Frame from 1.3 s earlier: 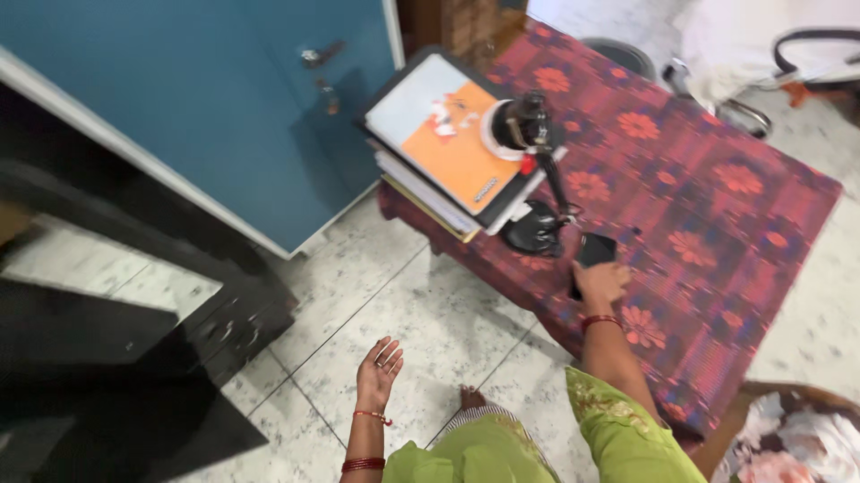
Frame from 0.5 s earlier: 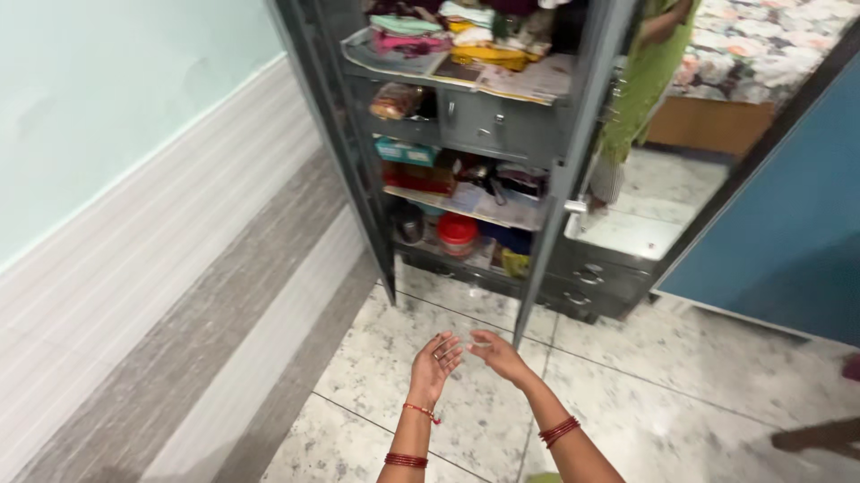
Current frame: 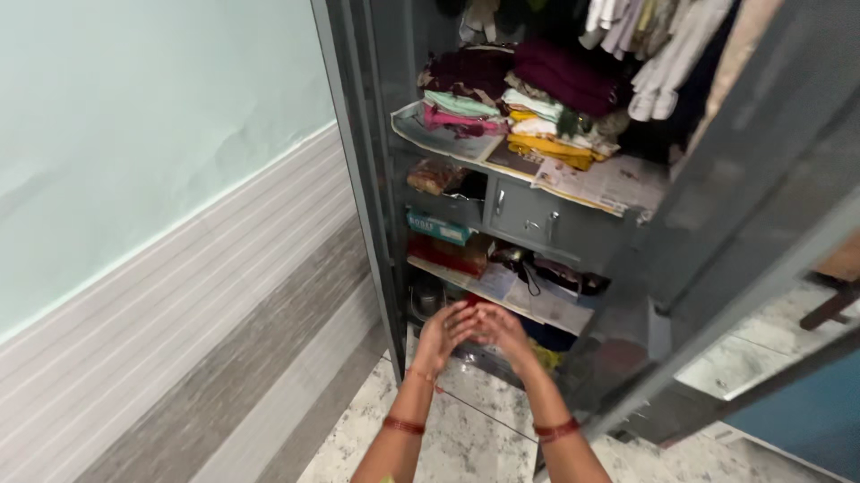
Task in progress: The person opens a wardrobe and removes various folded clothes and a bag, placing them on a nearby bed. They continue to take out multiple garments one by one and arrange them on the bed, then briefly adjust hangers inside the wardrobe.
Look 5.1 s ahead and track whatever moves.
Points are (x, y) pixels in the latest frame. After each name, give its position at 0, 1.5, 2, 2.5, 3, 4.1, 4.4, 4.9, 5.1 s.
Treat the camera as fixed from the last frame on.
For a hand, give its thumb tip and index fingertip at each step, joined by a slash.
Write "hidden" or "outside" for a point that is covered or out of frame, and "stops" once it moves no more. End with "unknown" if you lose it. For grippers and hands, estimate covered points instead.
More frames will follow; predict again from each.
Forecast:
dark purple folded garment with cream trim: (465, 71) (369, 86) (366, 123) (375, 170) (405, 302) outside hidden hidden hidden
left hand: (447, 305)/(463, 303) (377, 83)/(376, 93) (362, 140)/(362, 137) (364, 192)/(357, 180) (360, 308)/(377, 288) outside unknown
right hand: (483, 312)/(476, 306) (379, 148)/(376, 145) (419, 147)/(402, 144) (425, 171)/(420, 171) (480, 312)/(461, 312) outside unknown

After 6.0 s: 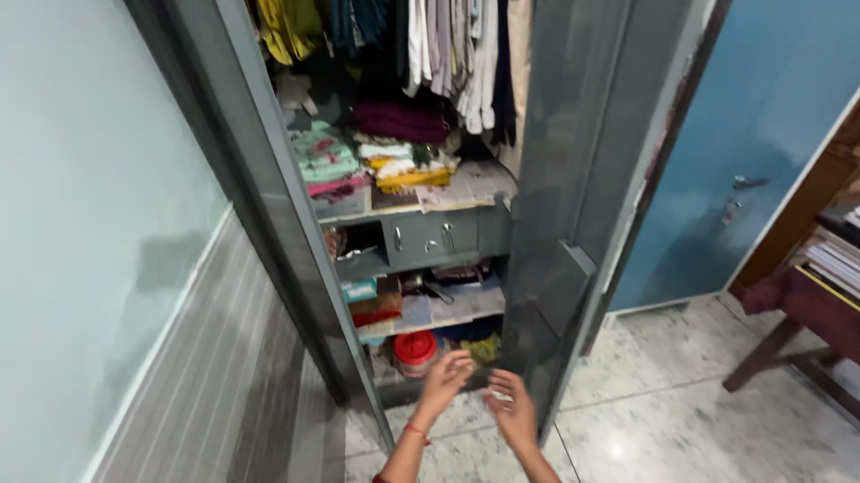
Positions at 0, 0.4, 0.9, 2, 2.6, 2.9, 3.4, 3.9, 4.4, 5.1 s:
mint green floral folded garment: (322, 152) (322, 152) (322, 152) (258, 49) (264, 59) (267, 65) (275, 71) (278, 70) (272, 71) (341, 176)
grey steel wardrobe door: (282, 221) (282, 221) (151, 93) (68, 79) stops
left hand: (469, 369)/(467, 354) (341, 258)/(354, 242) (388, 165)/(382, 157) (296, 105)/(286, 90) (306, 115)/(303, 100) (299, 138)/(303, 110) (299, 123)/(300, 110) (306, 108)/(307, 105) (261, 136)/(264, 144) (336, 215)/(362, 217)
right hand: (488, 395)/(496, 373) (334, 258)/(336, 224) (300, 247)/(281, 211) (330, 118)/(325, 114) (329, 130)/(324, 131) (334, 135)/(331, 135) (335, 138)/(332, 137) (324, 133)/(316, 130) (342, 123)/(325, 113) (399, 220)/(411, 215)

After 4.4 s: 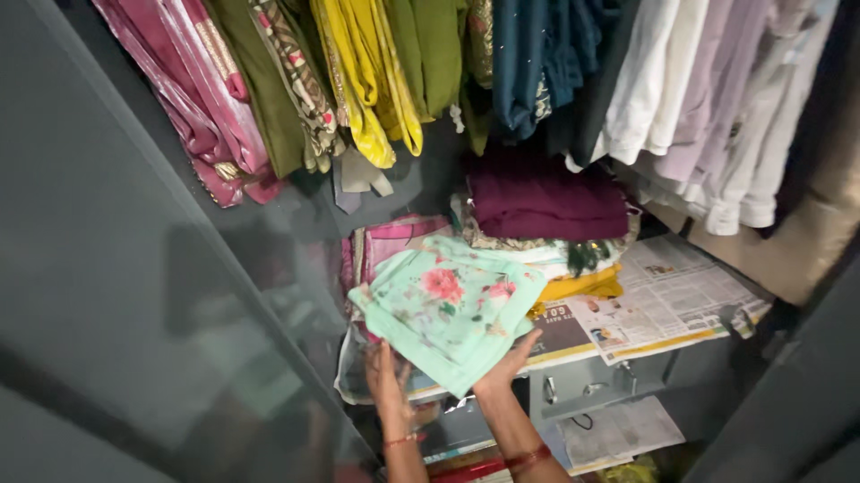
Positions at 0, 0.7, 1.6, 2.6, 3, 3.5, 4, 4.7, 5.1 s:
mint green floral folded garment: (447, 309) outside hidden hidden hidden hidden hidden hidden hidden
cream and bright pink folded garment: (396, 246) (396, 246) (396, 246) (396, 246) (396, 246) (396, 246) (396, 246) (396, 246) (458, 289)
left hand: (384, 346)/(382, 342) outside unknown
right hand: (532, 329)/(491, 302) outside unknown

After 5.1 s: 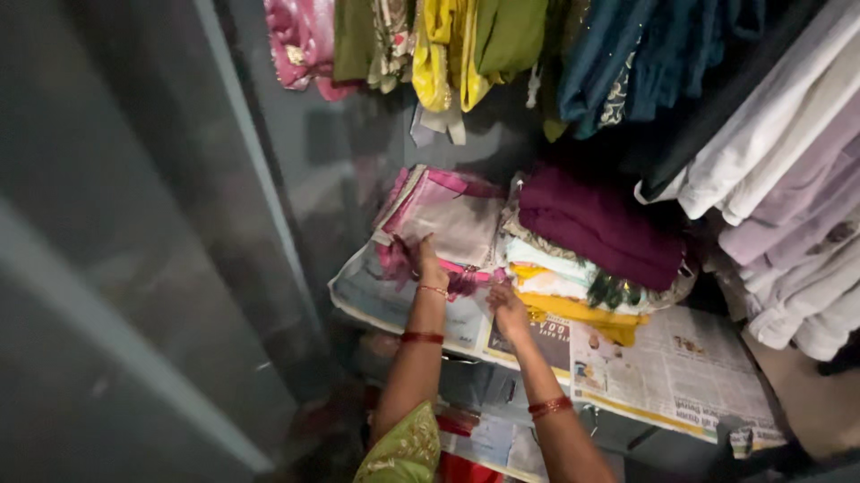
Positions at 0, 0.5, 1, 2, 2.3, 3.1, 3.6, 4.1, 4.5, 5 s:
cream and bright pink folded garment: (443, 225) (434, 203) (437, 202) outside outside hidden hidden hidden hidden hidden
left hand: (432, 226)/(430, 229) (431, 202)/(433, 201) (437, 211)/(433, 212) outside outside unknown
right hand: (495, 298)/(490, 279) (495, 301)/(485, 276) (503, 304)/(494, 278) (610, 480)/(576, 464) outside unknown

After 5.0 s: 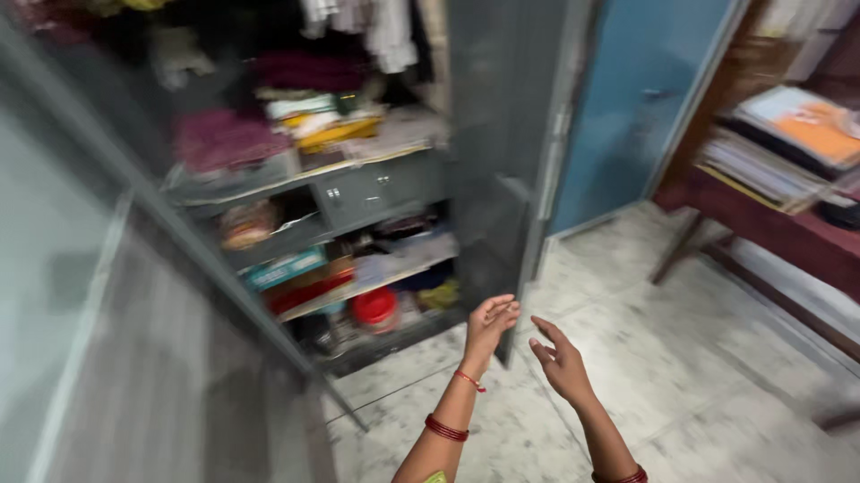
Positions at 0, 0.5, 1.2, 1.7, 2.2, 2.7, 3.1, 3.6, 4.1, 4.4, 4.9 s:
pink embroidered folded garment: (226, 140) (226, 140) (226, 140) (225, 113) (220, 111) (220, 126) (270, 185) (388, 233) (564, 369) outside outside
left hand: (510, 309)/(511, 297) (335, 222)/(333, 216) (230, 130)/(227, 132) (228, 108)/(233, 122) (217, 111)/(223, 112) (210, 129)/(212, 130) (244, 193)/(247, 188) (338, 282)/(338, 275) (519, 348)/(527, 331) (683, 424)/(702, 412) outside
right hand: (533, 341)/(534, 318) (356, 217)/(349, 213) (276, 139)/(272, 132) (272, 146)/(271, 141) (263, 136)/(264, 133) (284, 161)/(285, 152) (309, 182)/(309, 171) (426, 187)/(393, 194) (635, 409)/(637, 391) outside outside

